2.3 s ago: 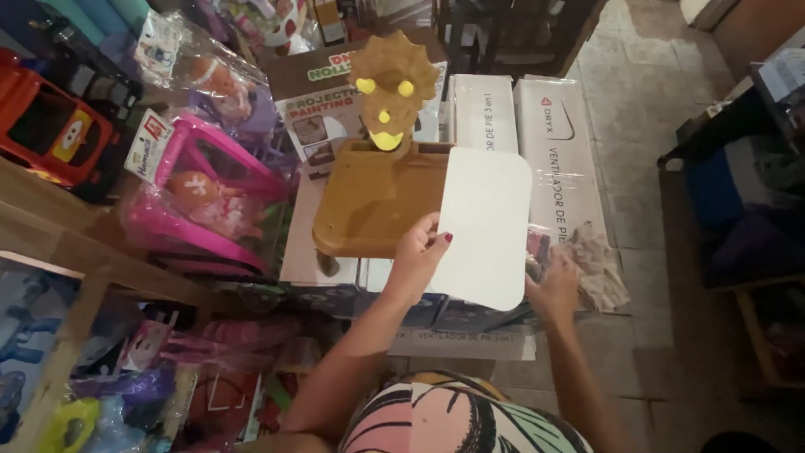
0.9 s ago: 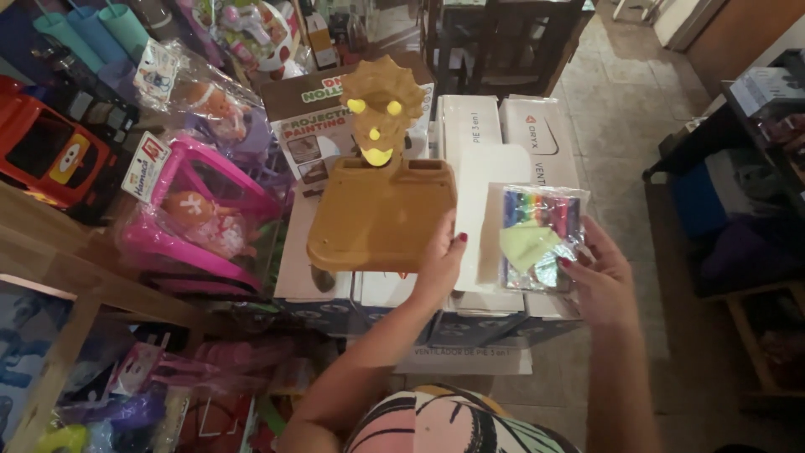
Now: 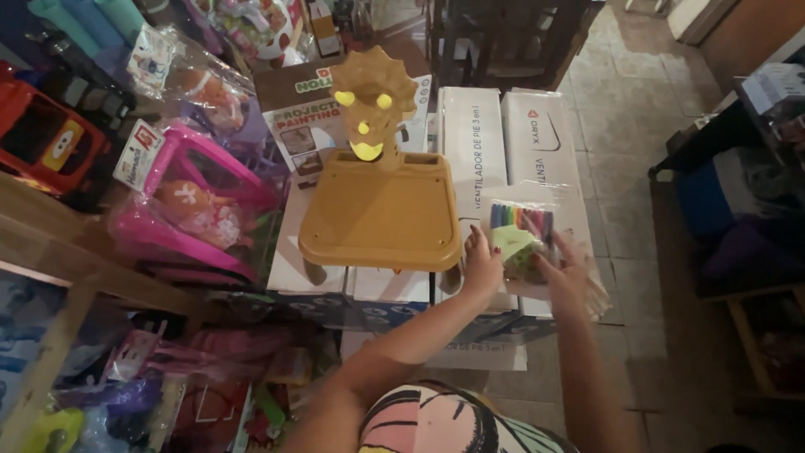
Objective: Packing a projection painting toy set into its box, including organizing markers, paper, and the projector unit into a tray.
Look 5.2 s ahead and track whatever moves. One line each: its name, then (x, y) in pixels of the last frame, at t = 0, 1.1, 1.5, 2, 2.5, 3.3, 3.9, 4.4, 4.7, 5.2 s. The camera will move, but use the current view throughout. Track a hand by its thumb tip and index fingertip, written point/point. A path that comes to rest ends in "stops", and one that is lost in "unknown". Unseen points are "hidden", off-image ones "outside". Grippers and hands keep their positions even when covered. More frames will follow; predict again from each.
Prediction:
white drawing sheet: (498, 258) (469, 285) stops
clear packet of colored markers: (521, 239) (474, 253) stops
brown toy table tray: (381, 211) (381, 211) (375, 219) (370, 244) (393, 218) (382, 210) stops
brown dinosaur frill piece: (375, 73) (375, 73) (382, 73) (379, 78) (444, 84) (432, 102) (433, 99) (434, 95) (453, 71) (470, 145)
dinosaur projector with yellow horns: (371, 132) (371, 132) (374, 129) (381, 142) (430, 139) (416, 143) (422, 140) stops
left hand: (499, 248)/(475, 224) (366, 264)/(303, 277) (376, 243)/(313, 253) (328, 238)/(281, 213) (357, 199)/(329, 167) (378, 174)/(335, 131) (419, 144)/(387, 96) (417, 143)/(387, 97) (404, 140)/(385, 95) (425, 194)/(369, 140)
right hand: (526, 255)/(550, 229) (459, 159)/(462, 145) (419, 160)/(418, 150) (433, 223)/(446, 196) (446, 243)/(476, 215) (429, 166)/(483, 80) (415, 142)/(442, 52) (414, 139)/(452, 45) (446, 125)/(473, 9) (491, 165)/(491, 131)

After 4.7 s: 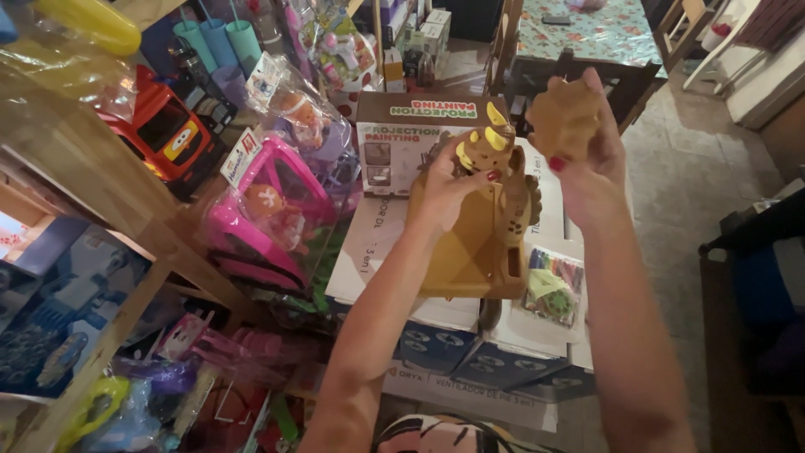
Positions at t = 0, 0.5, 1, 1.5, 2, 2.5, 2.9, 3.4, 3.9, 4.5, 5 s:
brown dinosaur frill piece: (563, 121) (565, 185) (588, 267) (565, 287) (568, 283) (574, 276) stops
dinosaur projector with yellow horns: (506, 179) (505, 183) (505, 183) (505, 183) (505, 183) (507, 180) (511, 182) (513, 180) (502, 187) (562, 153) (543, 192)
left hand: (492, 176)/(479, 135) (513, 224)/(463, 171) (544, 275)/(551, 253) (542, 290)/(553, 269) (523, 300)/(494, 238) (506, 307)/(496, 239) (503, 303)/(496, 240) (503, 303)/(496, 240) (504, 304)/(497, 241) (531, 295)/(498, 219) (556, 208)/(545, 183)
right hand: (546, 165)/(588, 74) (578, 207)/(582, 177) (597, 278)/(598, 266) (567, 282)/(583, 281) (525, 244)/(560, 210) (503, 228)/(528, 199) (504, 228)/(524, 203) (506, 228)/(525, 202) (502, 227)/(520, 198) (534, 212)/(562, 182) (538, 245)/(513, 234)

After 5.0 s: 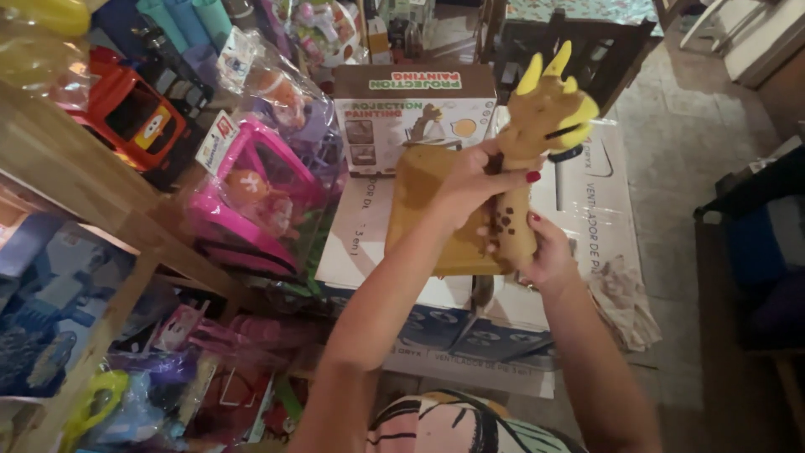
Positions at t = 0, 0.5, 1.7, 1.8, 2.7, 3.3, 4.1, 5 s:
brown toy table tray: (447, 211) (447, 211) (447, 211) (447, 211) (455, 210) (473, 209) (420, 206) (422, 236)
dinosaur projector with yellow horns: (526, 164) (577, 187) (538, 223) (537, 220) (527, 214) stops
brown plastic table leg: hidden hidden hidden hidden hidden hidden (528, 246) (501, 252)
brown plastic table leg: hidden hidden hidden hidden hidden hidden (507, 144) (480, 185)
left hand: (542, 180)/(531, 154) (563, 187)/(539, 158) (476, 254)/(467, 225) (471, 257)/(457, 223) (448, 281)/(443, 229) (452, 280)/(467, 231) (366, 232)/(368, 228) (363, 248)/(360, 240)
right hand: (526, 219)/(501, 208) (562, 230)/(567, 213) (511, 270)/(527, 230) (514, 269)/(530, 236) (495, 248)/(510, 211) (518, 240)/(533, 192) (577, 212)/(588, 179) (487, 261)/(490, 242)

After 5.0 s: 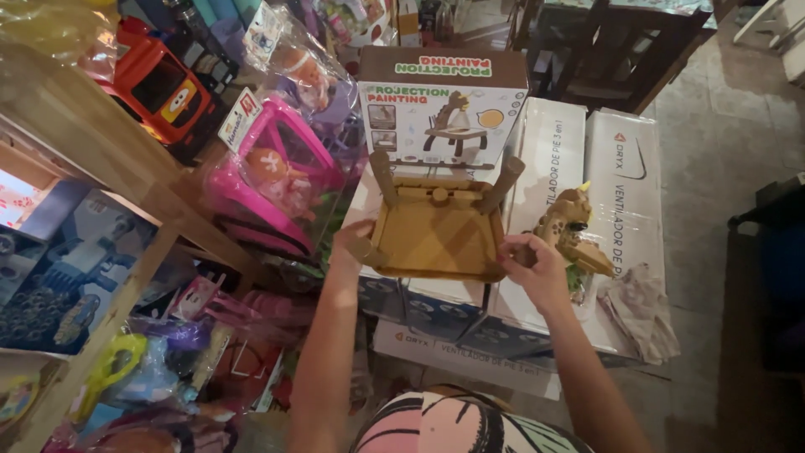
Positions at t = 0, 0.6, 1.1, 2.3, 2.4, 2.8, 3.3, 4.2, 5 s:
brown plastic table leg: (518, 255) (516, 260) (515, 263) (515, 275) (539, 262) (551, 207) (484, 219) (464, 235) (464, 235)
left hand: (377, 238)/(375, 230) (487, 281)/(481, 233) (482, 286)/(486, 244) (487, 285)/(491, 245) (488, 290)/(489, 247) (507, 288)/(486, 228) (484, 252)/(477, 222) (452, 229)/(456, 203) (451, 231)/(458, 209)
right hand: (503, 263)/(507, 244) (494, 259)/(503, 252) (494, 251)/(498, 256) (493, 259)/(501, 263) (546, 266)/(558, 263) (562, 200)/(559, 194) (481, 207)/(485, 192) (483, 181)/(492, 182) (491, 174)/(495, 178)

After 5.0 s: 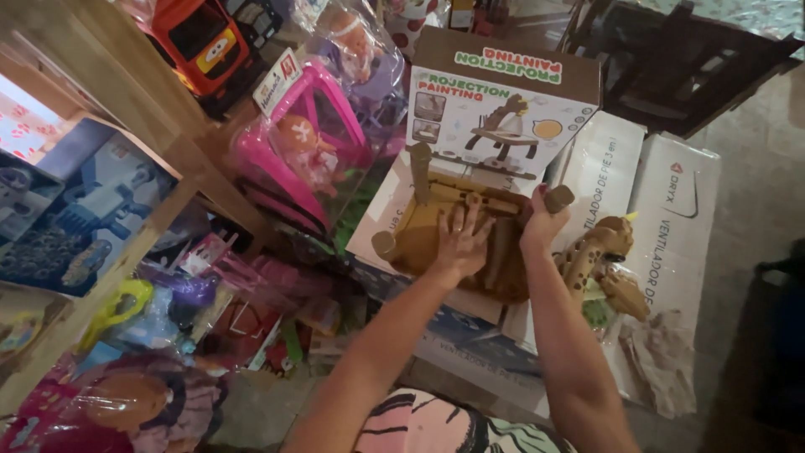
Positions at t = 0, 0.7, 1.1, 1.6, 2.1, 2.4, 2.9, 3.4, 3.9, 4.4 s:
brown plastic table leg: (550, 206) (549, 201) (550, 202) (553, 196) (555, 201) (555, 202) (561, 209) (554, 208) (556, 212) (588, 188)
left hand: (482, 239)/(493, 216) (483, 240)/(492, 219) (482, 238)/(495, 218) (484, 239)/(492, 217) (481, 227)/(489, 205) (495, 244)/(499, 219) (498, 233)/(516, 204) stops
right hand: (536, 186)/(539, 191) (532, 187)/(538, 190) (535, 184)/(540, 191) (545, 179)/(542, 189) (550, 183)/(548, 191) (537, 192)/(548, 190) (552, 192)/(555, 194) (541, 196)/(545, 197) (548, 198)/(552, 198) (595, 175)/(599, 174)

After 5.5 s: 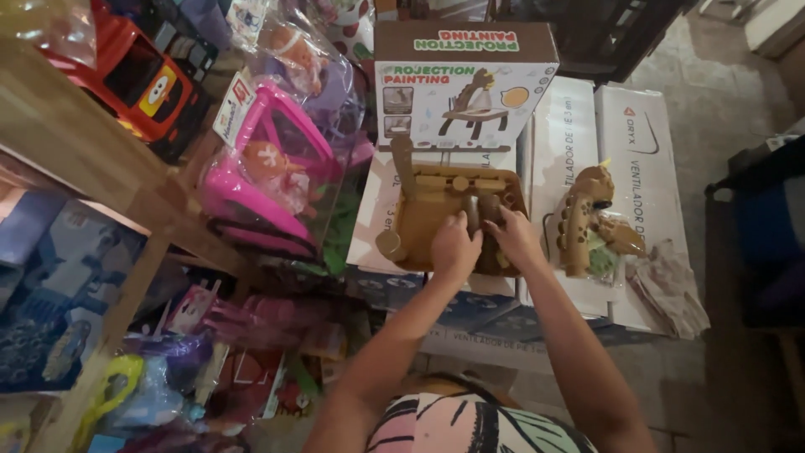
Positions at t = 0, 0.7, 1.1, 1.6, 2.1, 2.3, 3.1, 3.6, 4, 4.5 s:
left hand: (481, 231)/(462, 213) (470, 220)/(473, 201) (403, 177)/(385, 159) (418, 159)/(404, 140) (424, 167)/(409, 150) (422, 159)/(408, 142) (429, 155)/(412, 141) (436, 168)/(424, 154) (442, 165)/(420, 150) (415, 189)/(406, 150)
right hand: (481, 221)/(496, 207) (480, 208)/(486, 187) (424, 211)/(420, 183) (402, 230)/(422, 199) (406, 233)/(422, 199) (404, 229)/(422, 198) (403, 229)/(423, 198) (404, 228)/(423, 197) (404, 230)/(423, 196) (418, 236)/(425, 199)

